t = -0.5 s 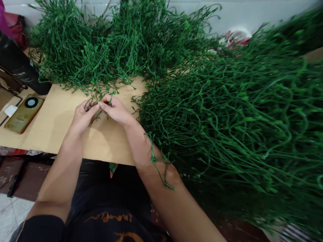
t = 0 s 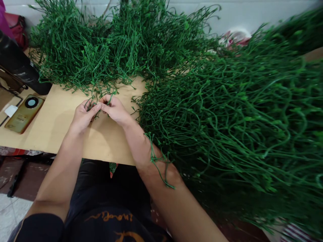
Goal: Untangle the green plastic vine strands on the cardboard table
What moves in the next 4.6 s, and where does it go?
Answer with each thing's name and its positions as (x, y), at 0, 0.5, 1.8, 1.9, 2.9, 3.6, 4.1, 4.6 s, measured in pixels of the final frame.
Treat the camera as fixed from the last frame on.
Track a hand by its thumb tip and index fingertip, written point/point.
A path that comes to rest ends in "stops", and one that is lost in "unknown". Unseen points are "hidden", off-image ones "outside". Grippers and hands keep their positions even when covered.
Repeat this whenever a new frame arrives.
small tangle of green plastic vine strands: (99, 106) (104, 103) (116, 88) (114, 87) (98, 103) (105, 101) (109, 101) (112, 103)
left hand: (104, 105)/(94, 107) (107, 103)/(100, 111) (123, 78)/(125, 76) (115, 79)/(115, 76) (97, 90)/(89, 94) (85, 88)/(81, 83) (113, 109)/(112, 99) (110, 103)/(105, 110)
right hand: (90, 102)/(101, 105) (101, 94)/(108, 98) unknown

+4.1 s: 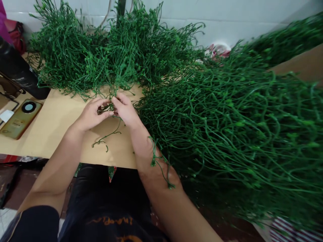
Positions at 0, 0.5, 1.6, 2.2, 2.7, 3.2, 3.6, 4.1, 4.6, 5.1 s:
small tangle of green plastic vine strands: (108, 106) (112, 108) (104, 106) (106, 106) (117, 106) (114, 105) (112, 104) (108, 103) (117, 97) (112, 103)
left hand: (113, 113)/(111, 104) (110, 108)/(105, 115) (98, 96)/(99, 101) (98, 103)/(99, 96) (116, 113)/(114, 113) (113, 109)/(113, 114) (110, 112)/(108, 120) (212, 164)/(205, 161) (127, 103)/(125, 93) (117, 107)/(111, 99)

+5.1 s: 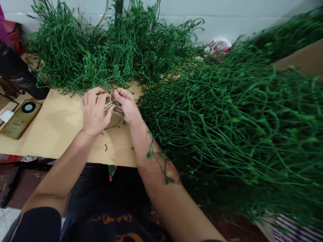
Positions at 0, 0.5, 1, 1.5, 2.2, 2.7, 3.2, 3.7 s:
small tangle of green plastic vine strands: (111, 101) (111, 102) (109, 103) (111, 104) (118, 109) (103, 109) (100, 108) (101, 111)
left hand: (115, 106)/(110, 98) (108, 106)/(109, 109) (113, 107)/(110, 107) (113, 100)/(108, 111) (119, 119)/(114, 126) (105, 106)/(104, 116) (93, 105)/(95, 113) (98, 110)/(99, 113)
right hand: (111, 88)/(115, 97) (111, 87)/(115, 96) (109, 89)/(114, 98) (109, 90)/(115, 98) (117, 93)/(120, 97) (102, 98)/(110, 107) (101, 100)/(109, 105) (96, 107)/(100, 106)

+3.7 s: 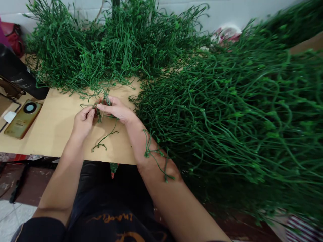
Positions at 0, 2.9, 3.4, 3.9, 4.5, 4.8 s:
small tangle of green plastic vine strands: (99, 109) (102, 99) (103, 97) (102, 96) (107, 100) (107, 101)
right hand: (93, 105)/(98, 104) (99, 93)/(104, 99) (99, 92)/(105, 99) (103, 91)/(105, 96) (103, 92)/(108, 96) (105, 95)/(108, 98)

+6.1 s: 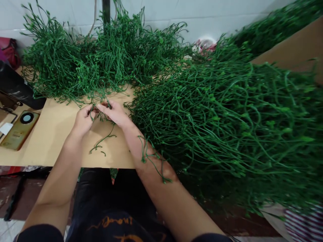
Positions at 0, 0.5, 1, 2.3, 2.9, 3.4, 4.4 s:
left hand: (95, 112)/(98, 113) (96, 103)/(94, 110) (97, 107)/(94, 109) (89, 103)/(86, 109) (99, 108)/(96, 108) (102, 114)/(101, 105) (97, 113)/(97, 119)
right hand: (95, 106)/(100, 108) (96, 109)/(99, 110) (97, 110)/(100, 112) (95, 108)/(100, 113) (95, 112)/(98, 113) (97, 108)/(102, 112) (101, 112)/(102, 116)

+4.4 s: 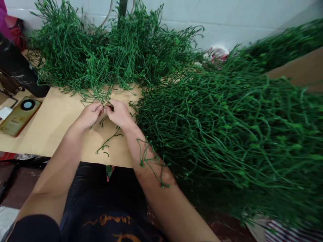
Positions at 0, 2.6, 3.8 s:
small tangle of green plastic vine strands: (102, 104) (110, 107) (103, 104)
left hand: (102, 108)/(101, 113) (112, 85)/(121, 79) (93, 105)/(100, 92)
right hand: (106, 107)/(106, 111) (99, 103)/(99, 108) (100, 105)/(104, 107)

